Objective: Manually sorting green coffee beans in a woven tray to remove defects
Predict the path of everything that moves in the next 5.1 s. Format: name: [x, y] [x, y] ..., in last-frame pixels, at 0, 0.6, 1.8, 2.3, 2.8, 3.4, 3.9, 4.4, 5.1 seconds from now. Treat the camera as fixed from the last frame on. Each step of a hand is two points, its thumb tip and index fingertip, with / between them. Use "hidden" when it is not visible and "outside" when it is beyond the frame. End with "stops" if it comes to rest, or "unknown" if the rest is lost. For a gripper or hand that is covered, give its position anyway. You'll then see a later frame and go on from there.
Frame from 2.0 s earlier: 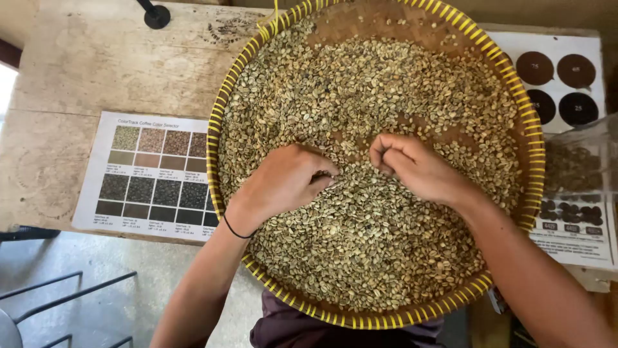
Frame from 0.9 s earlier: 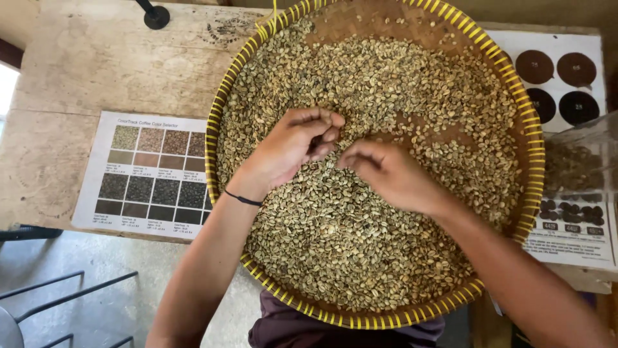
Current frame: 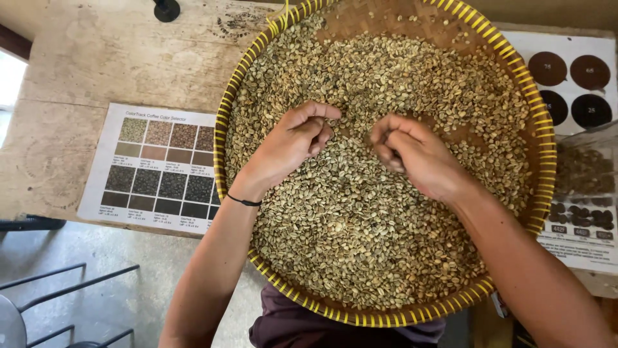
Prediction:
left hand: [315, 125]/[339, 119] [326, 117]/[336, 123] [365, 202]/[361, 197] [362, 194]/[362, 195] [362, 130]/[365, 144] [372, 120]/[398, 129] [378, 141]/[398, 148] [411, 197]/[418, 194] [397, 215]/[403, 206]
right hand: [387, 146]/[369, 146] [381, 121]/[366, 112] [388, 174]/[379, 168] [403, 160]/[396, 157] [417, 121]/[405, 132] [420, 126]/[405, 132] [427, 207]/[419, 199] [438, 203]/[441, 193] [432, 219]/[423, 212]

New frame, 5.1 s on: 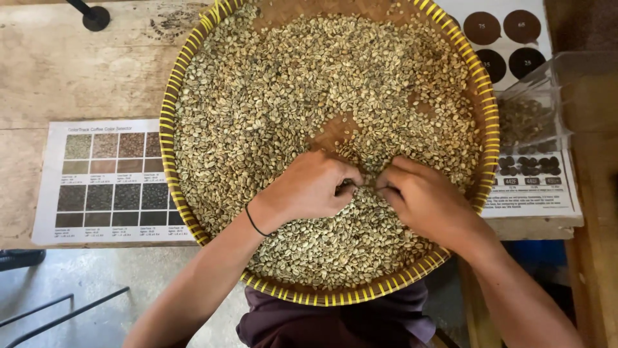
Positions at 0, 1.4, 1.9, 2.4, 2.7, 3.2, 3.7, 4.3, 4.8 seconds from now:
left hand: [354, 192]/[359, 183] [328, 120]/[323, 143] [322, 112]/[327, 132] [337, 120]/[349, 146] [290, 97]/[300, 124] [282, 109]/[302, 108] [306, 143]/[317, 151] [304, 128]/[311, 135] [289, 160]/[298, 156]
right hand: [388, 191]/[380, 186] [367, 155]/[363, 144] [361, 176]/[356, 169] [351, 162]/[342, 160] [325, 227]/[292, 212] [381, 103]/[370, 94] [331, 186]/[328, 182] [335, 180]/[333, 176] [342, 143]/[340, 130]

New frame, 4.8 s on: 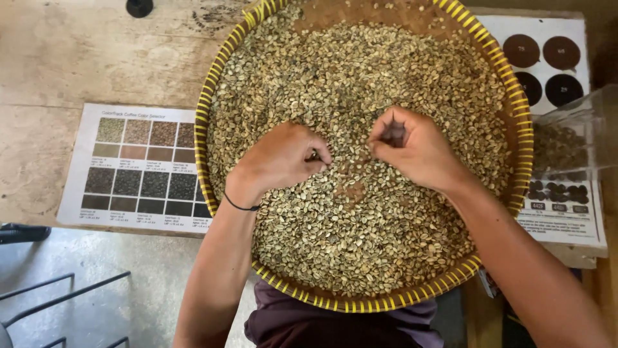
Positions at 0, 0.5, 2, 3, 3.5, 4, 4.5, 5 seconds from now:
left hand: [321, 164]/[330, 161] [353, 125]/[364, 137] [339, 138]/[345, 138] [355, 159]/[356, 154] [324, 108]/[337, 119] [336, 118]/[335, 139] [342, 161]/[344, 157] [344, 162]/[345, 160]
right hand: [375, 152]/[375, 139] [371, 136]/[364, 133] [382, 138]/[373, 136] [379, 144]/[372, 144] [377, 145]/[370, 138] [357, 160]/[344, 156] [380, 119]/[381, 120] [373, 143]/[363, 141]

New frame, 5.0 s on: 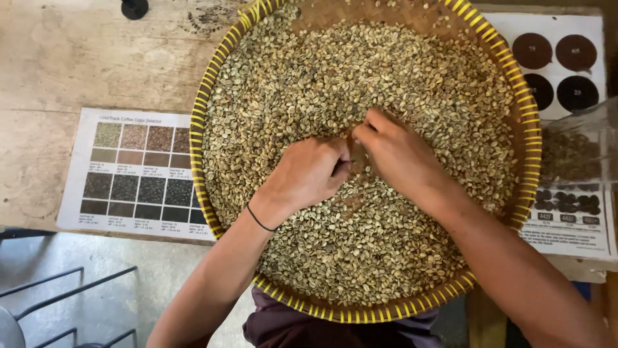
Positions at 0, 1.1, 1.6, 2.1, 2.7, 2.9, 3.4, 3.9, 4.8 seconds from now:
left hand: [343, 170]/[343, 167] [332, 119]/[347, 131] [311, 100]/[310, 130] [317, 188]/[321, 180] [299, 150]/[307, 159] [298, 137]/[313, 147] [280, 122]/[284, 150] [295, 130]/[305, 159] [295, 141]/[319, 151]
right hand: [373, 149]/[363, 147] [384, 154]/[363, 151] [342, 174]/[333, 177] [356, 157]/[353, 159] [337, 173]/[330, 173] [345, 162]/[331, 155] [335, 174]/[326, 173] [332, 177]/[325, 173] [341, 177]/[333, 174]

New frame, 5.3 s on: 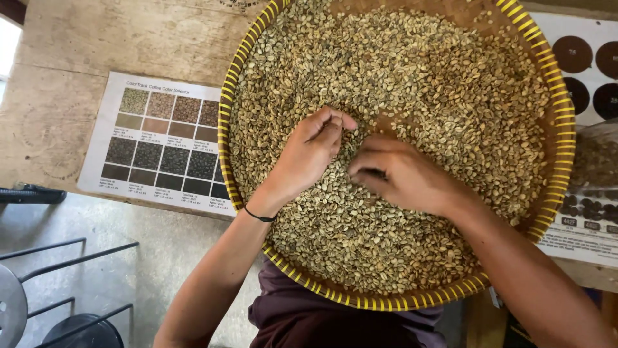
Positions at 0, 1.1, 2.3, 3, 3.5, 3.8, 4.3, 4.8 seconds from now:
left hand: [333, 127]/[355, 125] [339, 129]/[359, 127] [362, 132]/[369, 156] [297, 80]/[312, 70] [294, 74]/[312, 77] [304, 78]/[320, 83] [341, 146]/[348, 140] [342, 154]/[345, 151]
right hand: [360, 181]/[351, 178] [375, 188]/[366, 176] [374, 145]/[366, 142] [300, 234]/[286, 180] [335, 147]/[339, 97] [424, 114]/[410, 93] [426, 116]/[414, 110] [370, 116]/[360, 118]

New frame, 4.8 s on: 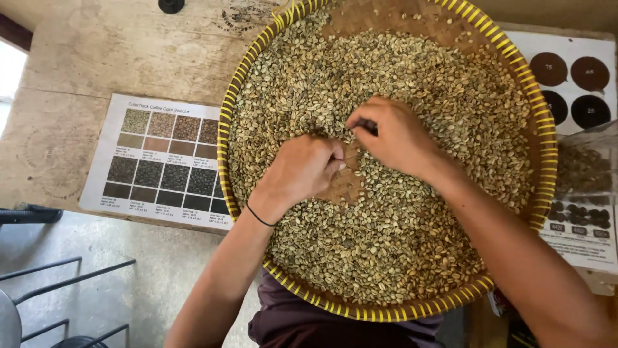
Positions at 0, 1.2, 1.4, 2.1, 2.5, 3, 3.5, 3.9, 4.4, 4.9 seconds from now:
handful of dark defective coffee beans: hidden [329, 143] [312, 138] [310, 132] hidden hidden hidden [337, 138] [408, 127] hidden
handful of dark defective coffee beans: hidden [395, 113] [376, 128] [371, 120] [361, 128] [365, 131] [369, 133] [372, 136] hidden hidden
left hand: [338, 166]/[341, 163] [340, 127]/[342, 127] [322, 120]/[321, 118] [313, 112]/[331, 115] [299, 97]/[294, 121] [313, 111]/[315, 119] [319, 129]/[323, 125] [344, 117]/[346, 122] [415, 120]/[428, 94] [535, 134]/[504, 82]
right hand: [364, 130]/[354, 131] [374, 120]/[366, 120] [365, 133]/[357, 127] [353, 126]/[344, 123] [346, 134]/[340, 126] [348, 134]/[346, 130] [374, 112]/[363, 108] [370, 118]/[357, 124] [413, 99]/[383, 103] [451, 121]/[464, 133]

